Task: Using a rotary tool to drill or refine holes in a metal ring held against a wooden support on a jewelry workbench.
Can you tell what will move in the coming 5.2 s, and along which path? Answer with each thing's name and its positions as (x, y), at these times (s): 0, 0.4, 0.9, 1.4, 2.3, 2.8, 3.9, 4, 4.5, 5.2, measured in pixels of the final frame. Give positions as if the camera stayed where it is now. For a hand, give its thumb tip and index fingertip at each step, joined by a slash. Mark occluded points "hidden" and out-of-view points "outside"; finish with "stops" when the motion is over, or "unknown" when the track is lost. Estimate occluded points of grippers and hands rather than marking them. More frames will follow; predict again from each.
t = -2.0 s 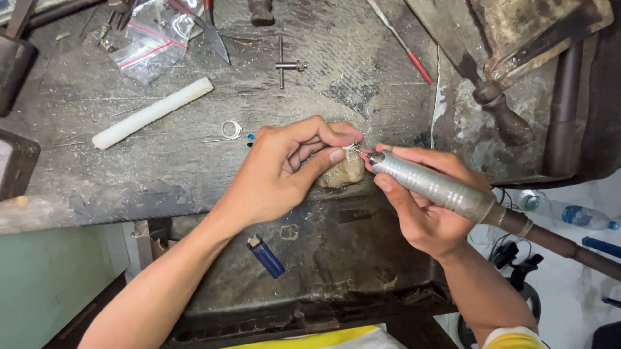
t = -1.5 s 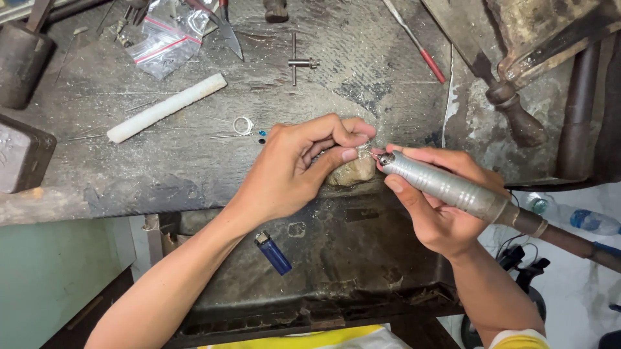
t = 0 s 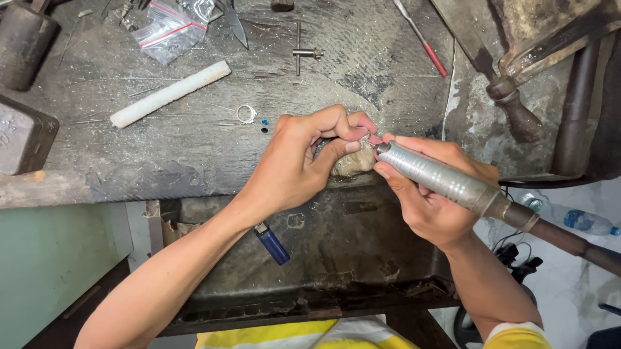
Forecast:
silver rotary tool handpiece: (441, 180) (442, 182) (459, 176) (476, 156) (462, 164) (453, 175) (446, 171) (447, 170) (447, 168) (472, 179)
silver ring: (365, 141) (367, 139) (362, 125) (361, 125) (365, 132) (365, 133) stops
left hand: (349, 142)/(343, 147) (358, 140)/(347, 145) (360, 137)/(360, 112) (361, 138)/(358, 110) (354, 131)/(372, 125) (357, 136)/(368, 129) (354, 136)/(343, 141) (354, 136)/(345, 143) (354, 137)/(344, 141) (360, 138)/(352, 146)
right hand: (381, 166)/(402, 141) (382, 170)/(403, 144) (403, 163)/(419, 137) (441, 156)/(444, 124) (425, 158)/(436, 125) (409, 167)/(422, 140) (399, 162)/(405, 139) (396, 163)/(402, 138) (395, 162)/(402, 135) (428, 169)/(430, 140)

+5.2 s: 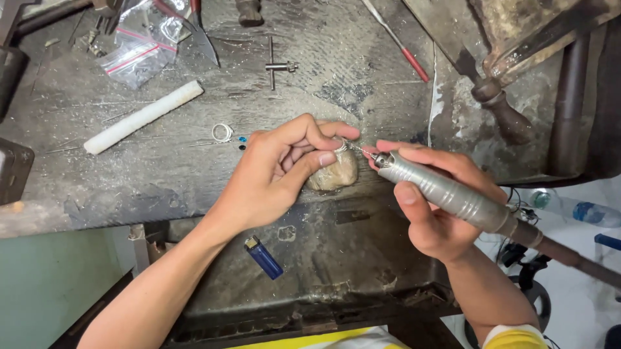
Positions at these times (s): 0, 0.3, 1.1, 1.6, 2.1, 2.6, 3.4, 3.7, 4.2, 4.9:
silver rotary tool handpiece: (446, 195) (445, 188) (430, 186) (425, 190) (425, 191) (424, 190) (428, 199) (424, 199) (423, 198) (412, 196)
left hand: (332, 155)/(324, 164) (331, 155)/(337, 143) (331, 156)/(320, 166) (326, 157)/(317, 164) (322, 153)/(314, 165) (321, 155)/(314, 166) (330, 157)/(317, 165) (326, 156)/(319, 167) (320, 158)/(318, 172) (325, 161)/(318, 174)
right hand: (400, 187)/(403, 155) (403, 179)/(404, 148) (389, 181)/(400, 158) (380, 185)/(390, 160) (371, 184)/(383, 157) (369, 180)/(381, 151) (378, 190)/(389, 161) (374, 188)/(386, 159) (370, 186)/(384, 159) (355, 181)/(372, 156)

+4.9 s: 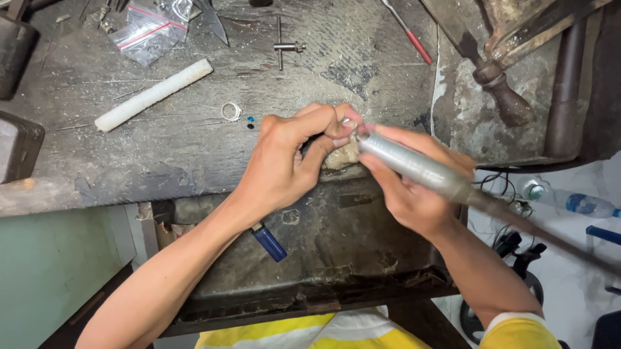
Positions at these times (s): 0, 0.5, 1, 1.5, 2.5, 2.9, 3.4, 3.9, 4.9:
silver rotary tool handpiece: (419, 168) (445, 181) (444, 157) (447, 149) (441, 149) stops
silver ring: (349, 125) (344, 120) (343, 118) (337, 110) (330, 115) (334, 110) (336, 114) (334, 118) (294, 135)
left hand: (336, 133)/(330, 145) (342, 131)/(339, 116) (340, 127)/(328, 107) (337, 122)/(338, 92) (337, 126)/(330, 97) (333, 121)/(334, 87) (330, 117)/(339, 106) (337, 132)/(337, 124) (288, 140)/(299, 119)
right hand: (364, 155)/(381, 129) (393, 165)/(408, 140) (399, 143)/(411, 116) (401, 133)/(411, 109) (396, 135)/(407, 111) (396, 135)/(406, 111) (395, 134)/(406, 113) (394, 137)/(403, 115) (394, 139)/(403, 115)

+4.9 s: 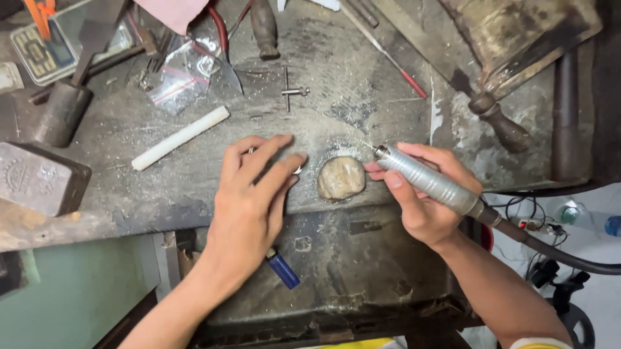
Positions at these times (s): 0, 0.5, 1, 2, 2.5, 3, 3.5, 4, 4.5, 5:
silver rotary tool handpiece: (430, 181) (435, 199) (400, 226) (398, 234) (435, 190) (450, 167) (456, 155) (449, 159) (441, 177) (432, 183)
silver ring: (297, 170) (290, 168) (290, 168) (290, 168) (290, 168) (305, 165) (323, 161) (339, 157) (345, 159) (351, 161)
white wax stick: (180, 138) (180, 138) (180, 138) (311, 208) (175, 158) (146, 135) stops
left hand: (290, 174)/(300, 156) (311, 244)/(340, 235) (319, 247)/(321, 227) (312, 219)/(325, 202) (184, 166)/(177, 137) (322, 144)/(331, 128) (285, 163)/(308, 138) (333, 164)/(354, 150) (343, 162)/(352, 158) (345, 164)/(339, 169)
right hand: (388, 171)/(395, 149) (393, 196)/(396, 164) (360, 235)/(361, 204) (356, 233)/(360, 206) (399, 190)/(421, 157) (419, 168)/(446, 151) (425, 156)/(449, 140) (418, 162)/(437, 144) (405, 179)/(424, 157) (394, 183)/(418, 164)

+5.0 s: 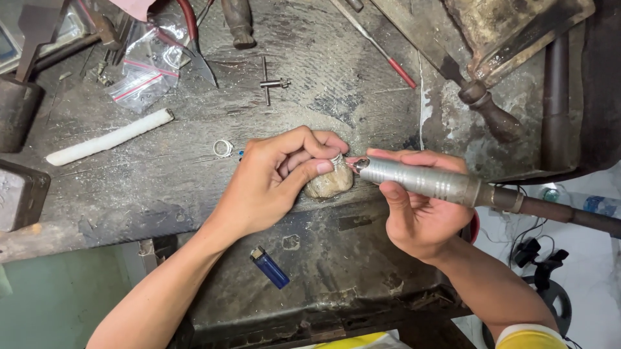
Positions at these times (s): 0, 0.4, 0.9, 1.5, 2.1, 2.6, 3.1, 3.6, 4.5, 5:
silver rotary tool handpiece: (422, 181) (421, 182) (421, 180) (415, 187) (420, 193) (422, 192) (417, 190) (409, 185) (419, 190) (420, 190)
right hand: (383, 183)/(408, 161) (374, 183)/(400, 159) (367, 179)/(386, 157) (366, 185)/(386, 160) (374, 186)/(392, 162) (373, 183)/(393, 162) (365, 180)/(385, 158) (358, 183)/(376, 158) (371, 186)/(388, 163) (364, 186)/(380, 159)

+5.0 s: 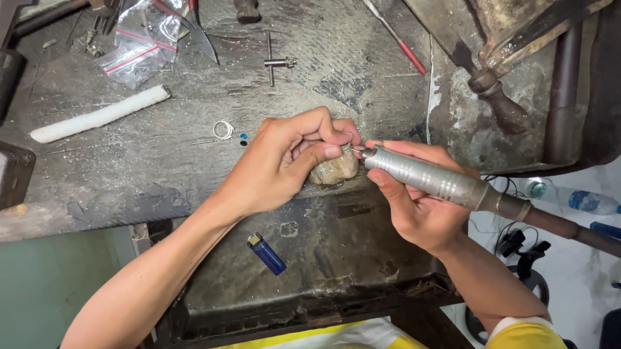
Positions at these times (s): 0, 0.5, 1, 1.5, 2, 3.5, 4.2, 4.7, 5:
silver rotary tool handpiece: (430, 179) (422, 180) (428, 185) (432, 186) (429, 184) (461, 155) (467, 109) (453, 103) (514, 195)
silver ring: (346, 147) (347, 147) (345, 147) (344, 142) (346, 146) (338, 135) (332, 150) (324, 145) (317, 167)
left hand: (337, 146)/(326, 155) (342, 146)/(328, 157) (339, 149)/(326, 155) (333, 142)/(341, 147) (338, 145)/(327, 155) (331, 142)/(344, 120) (328, 155)/(316, 160) (324, 153)/(324, 147) (326, 180)/(317, 153)
right hand: (373, 173)/(390, 146) (365, 177)/(385, 147) (376, 178)/(393, 152) (382, 178)/(396, 155) (377, 174)/(394, 149) (429, 155)/(428, 132) (489, 46)/(440, 117) (473, 38)/(422, 99) (509, 141)/(479, 190)

